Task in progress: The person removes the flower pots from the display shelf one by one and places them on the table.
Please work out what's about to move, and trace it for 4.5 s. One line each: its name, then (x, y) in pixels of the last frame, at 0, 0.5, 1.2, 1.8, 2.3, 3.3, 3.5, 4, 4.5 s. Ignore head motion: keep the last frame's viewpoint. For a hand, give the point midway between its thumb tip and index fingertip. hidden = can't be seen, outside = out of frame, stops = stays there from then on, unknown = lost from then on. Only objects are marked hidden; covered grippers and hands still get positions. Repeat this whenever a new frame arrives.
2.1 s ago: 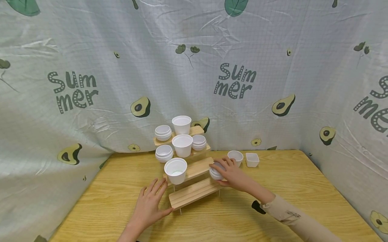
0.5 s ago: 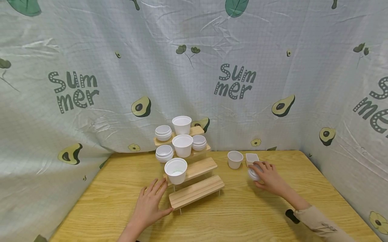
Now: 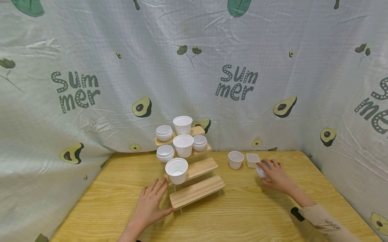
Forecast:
small white ribbed round pot: (263, 170) (268, 164) (269, 159) stops
right hand: (256, 171) (260, 164) (262, 160) (261, 159) (260, 159) (260, 161) (261, 160) (263, 160) (256, 162)

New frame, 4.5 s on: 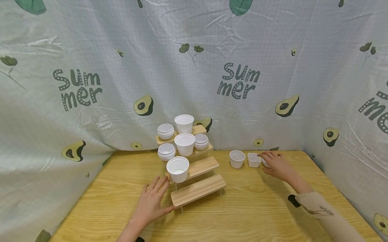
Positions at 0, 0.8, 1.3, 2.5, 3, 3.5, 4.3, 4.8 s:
right hand: (257, 162) (237, 170) (224, 173) (182, 172) (172, 167) (166, 167) (164, 170) (166, 173)

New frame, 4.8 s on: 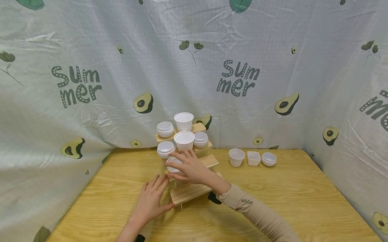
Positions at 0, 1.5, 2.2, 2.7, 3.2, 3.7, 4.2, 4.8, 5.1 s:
white tapered flower pot: (177, 168) (181, 169) (187, 171) (196, 173) (210, 174) (223, 175) (232, 175) (238, 171) (239, 172)
right hand: (165, 171) (171, 172) (177, 175) (186, 178) (199, 178) (213, 178) (222, 174) (229, 171) (230, 172)

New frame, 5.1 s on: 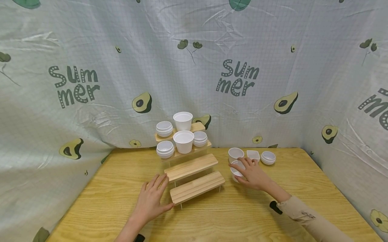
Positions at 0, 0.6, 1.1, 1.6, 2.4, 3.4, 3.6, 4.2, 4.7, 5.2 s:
right hand: (229, 171) (228, 172) (229, 172) (229, 172) (227, 162) (204, 146) (199, 144) (193, 140) stops

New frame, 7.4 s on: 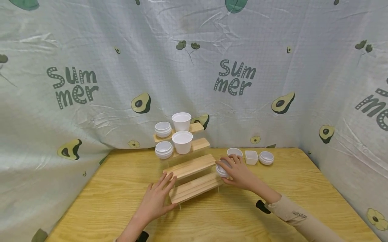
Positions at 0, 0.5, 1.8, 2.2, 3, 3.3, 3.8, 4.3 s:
small white ribbed round pot: (224, 169) (233, 174) (253, 176) (254, 174) stops
right hand: (215, 170) (224, 175) (246, 175) (247, 174) stops

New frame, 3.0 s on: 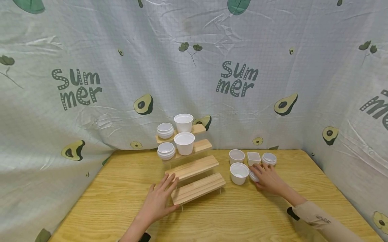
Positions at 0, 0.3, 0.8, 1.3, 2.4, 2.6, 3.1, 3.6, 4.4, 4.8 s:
right hand: (249, 175) (249, 175) (249, 174) (250, 174) (238, 165) (228, 162) (211, 156) (195, 149) (177, 143) (173, 143)

